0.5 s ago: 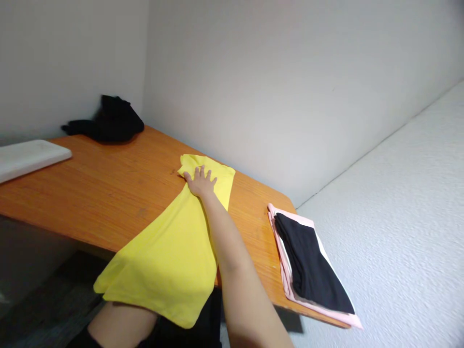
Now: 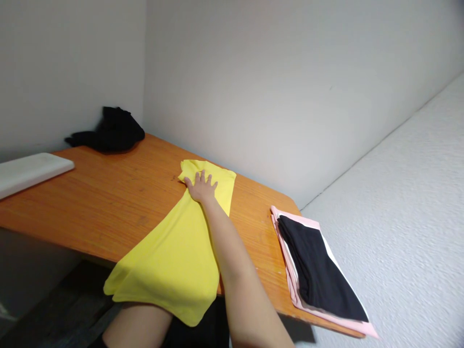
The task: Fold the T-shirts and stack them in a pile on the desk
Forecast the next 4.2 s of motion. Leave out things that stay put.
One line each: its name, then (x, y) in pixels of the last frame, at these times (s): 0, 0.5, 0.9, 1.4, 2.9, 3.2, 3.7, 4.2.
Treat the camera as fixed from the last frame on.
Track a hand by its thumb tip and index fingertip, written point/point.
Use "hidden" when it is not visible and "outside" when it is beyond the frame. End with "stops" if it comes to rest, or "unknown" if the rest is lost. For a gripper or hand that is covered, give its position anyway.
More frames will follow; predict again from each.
yellow T-shirt: (188, 230) (188, 230) (188, 230) (205, 210) (210, 201) (214, 195) (205, 206) (205, 211)
right hand: (186, 178)/(198, 173) (196, 173)/(204, 169) (217, 177)/(227, 176) (193, 177)/(205, 167) (165, 197)/(193, 181) (170, 194)/(181, 199) unknown

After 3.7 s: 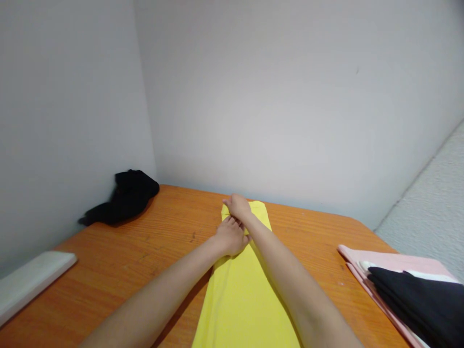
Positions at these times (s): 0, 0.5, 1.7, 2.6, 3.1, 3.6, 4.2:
yellow T-shirt: (243, 276) (245, 280) outside outside outside hidden (252, 318)
left hand: (251, 236)/(247, 221) (253, 238)/(249, 223) (211, 341)/outside outside unknown

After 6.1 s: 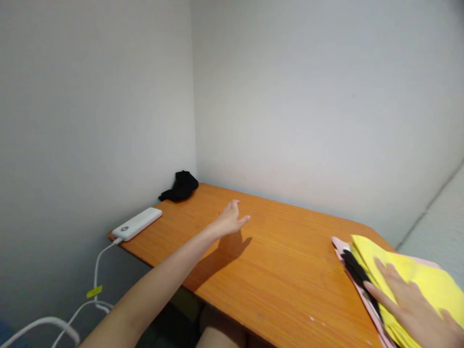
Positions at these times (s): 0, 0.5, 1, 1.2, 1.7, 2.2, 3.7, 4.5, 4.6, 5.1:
black T-shirt with heart print: (183, 187) (183, 183) (207, 218) (225, 244) (202, 258) (216, 262) (249, 269) (253, 249) (252, 249) (244, 254)
left hand: (249, 216)/(241, 202) (192, 198)/(189, 195) (221, 241)/(214, 250) (207, 255)/(199, 269) (230, 278)/(227, 288) (226, 293)/(223, 289) (244, 221)/(244, 213) (247, 209)/(247, 202) (246, 210)/(246, 202) (244, 226)/(244, 216)

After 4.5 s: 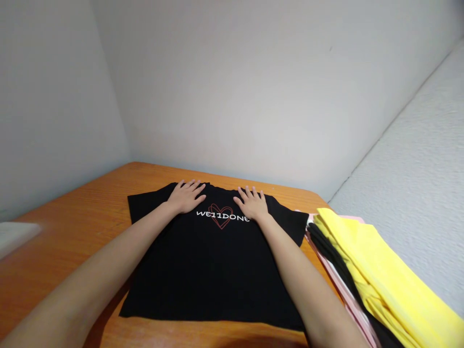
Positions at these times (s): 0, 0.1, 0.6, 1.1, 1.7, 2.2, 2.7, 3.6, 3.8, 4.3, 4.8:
black T-shirt with heart print: (216, 249) (215, 251) (204, 271) (204, 271) (204, 271) (207, 267) (177, 264) (173, 271) stops
left hand: (206, 197)/(206, 186) (205, 198)/(204, 187) (202, 222)/(203, 207) (195, 222)/(197, 206) outside outside outside outside (33, 309)/(49, 310) (133, 202)/(119, 202) (129, 201)/(125, 201)
right hand: (234, 199)/(239, 189) (234, 199)/(239, 189) (209, 228)/(221, 209) (227, 228)/(236, 210) (283, 216)/(284, 219) (282, 209)/(282, 211) (219, 166)/(223, 171) (136, 188)/(140, 188) (167, 188)/(168, 181) (146, 226)/(168, 202) (154, 224)/(171, 200)

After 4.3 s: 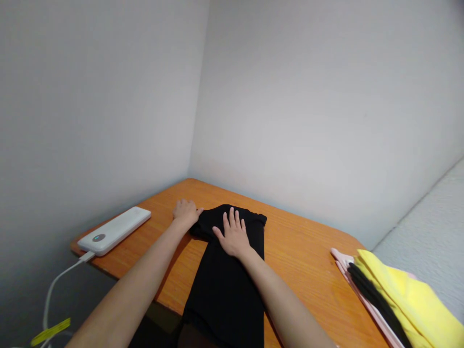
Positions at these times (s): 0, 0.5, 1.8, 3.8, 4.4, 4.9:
black T-shirt with heart print: (232, 271) (229, 269) (228, 269) (259, 287) stops
right hand: (214, 228)/(225, 214) (220, 228)/(229, 213) (210, 233)/(219, 216) outside/(227, 306) outside/(227, 306) outside/(284, 336)

